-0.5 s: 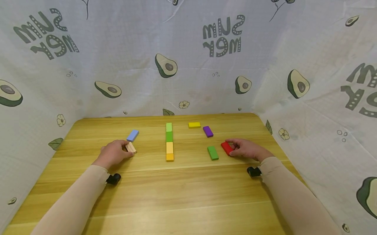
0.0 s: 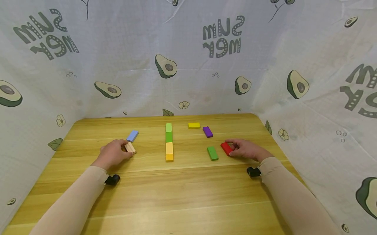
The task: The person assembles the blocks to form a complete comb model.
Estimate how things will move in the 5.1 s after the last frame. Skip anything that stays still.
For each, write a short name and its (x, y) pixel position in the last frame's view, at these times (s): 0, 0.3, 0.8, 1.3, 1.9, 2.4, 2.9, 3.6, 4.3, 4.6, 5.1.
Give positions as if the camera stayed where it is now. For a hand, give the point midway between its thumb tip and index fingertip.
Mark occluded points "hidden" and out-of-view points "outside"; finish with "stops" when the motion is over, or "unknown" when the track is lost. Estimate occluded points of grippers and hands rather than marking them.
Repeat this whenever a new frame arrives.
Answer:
natural wood block: (130, 148) (133, 148) (139, 151) (146, 155) (152, 160) (159, 166) (163, 170) (167, 171) (169, 169) stops
left hand: (136, 148) (139, 148) (145, 152) (151, 157) (159, 162) (165, 168) (169, 172) (173, 173) (175, 171) stops

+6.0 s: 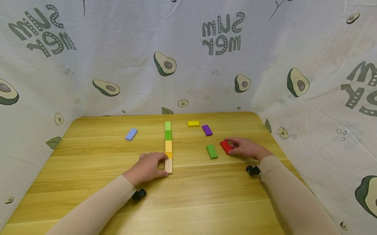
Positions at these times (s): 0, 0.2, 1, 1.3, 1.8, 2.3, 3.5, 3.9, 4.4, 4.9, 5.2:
left hand: (175, 168) (175, 168) (174, 166) (168, 156) (145, 137) (136, 134) stops

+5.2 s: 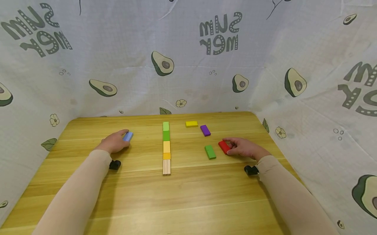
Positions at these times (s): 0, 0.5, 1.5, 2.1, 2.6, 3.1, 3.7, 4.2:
light blue block: (128, 136) (129, 138) (131, 143) (135, 147) (143, 156) (150, 166) (158, 176) (162, 182)
left hand: (134, 137) (134, 139) (137, 145) (141, 149) (149, 160) (156, 170) (163, 180) (167, 187)

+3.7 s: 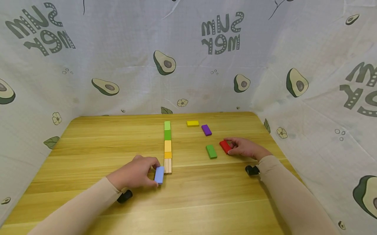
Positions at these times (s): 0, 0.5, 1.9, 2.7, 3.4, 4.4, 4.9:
light blue block: (159, 175) (163, 181) (164, 182) (165, 182) stops
left hand: (164, 179) (168, 186) (168, 187) (171, 186) (173, 186) (175, 184) (176, 182)

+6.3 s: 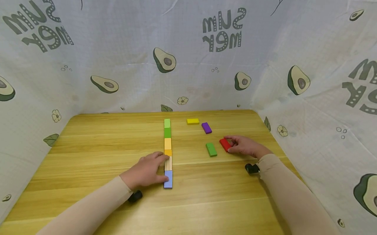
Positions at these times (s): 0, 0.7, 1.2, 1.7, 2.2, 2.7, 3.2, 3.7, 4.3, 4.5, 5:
right hand: (233, 145) (233, 145) (233, 145) (233, 145) (233, 145) (233, 143) (219, 125) (203, 121) stops

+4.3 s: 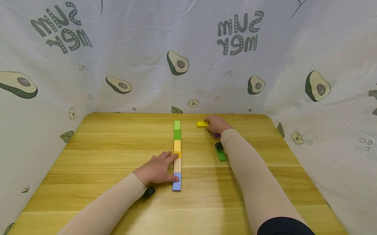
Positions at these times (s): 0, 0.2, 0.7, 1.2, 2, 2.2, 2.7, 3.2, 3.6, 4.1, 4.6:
yellow block: (203, 123) (202, 124) (202, 123) (191, 122) (186, 124) stops
right hand: (212, 125) (212, 125) (211, 124) (202, 122) (196, 124) (196, 124) (196, 124) (195, 123) (203, 121) (224, 128) (225, 133)

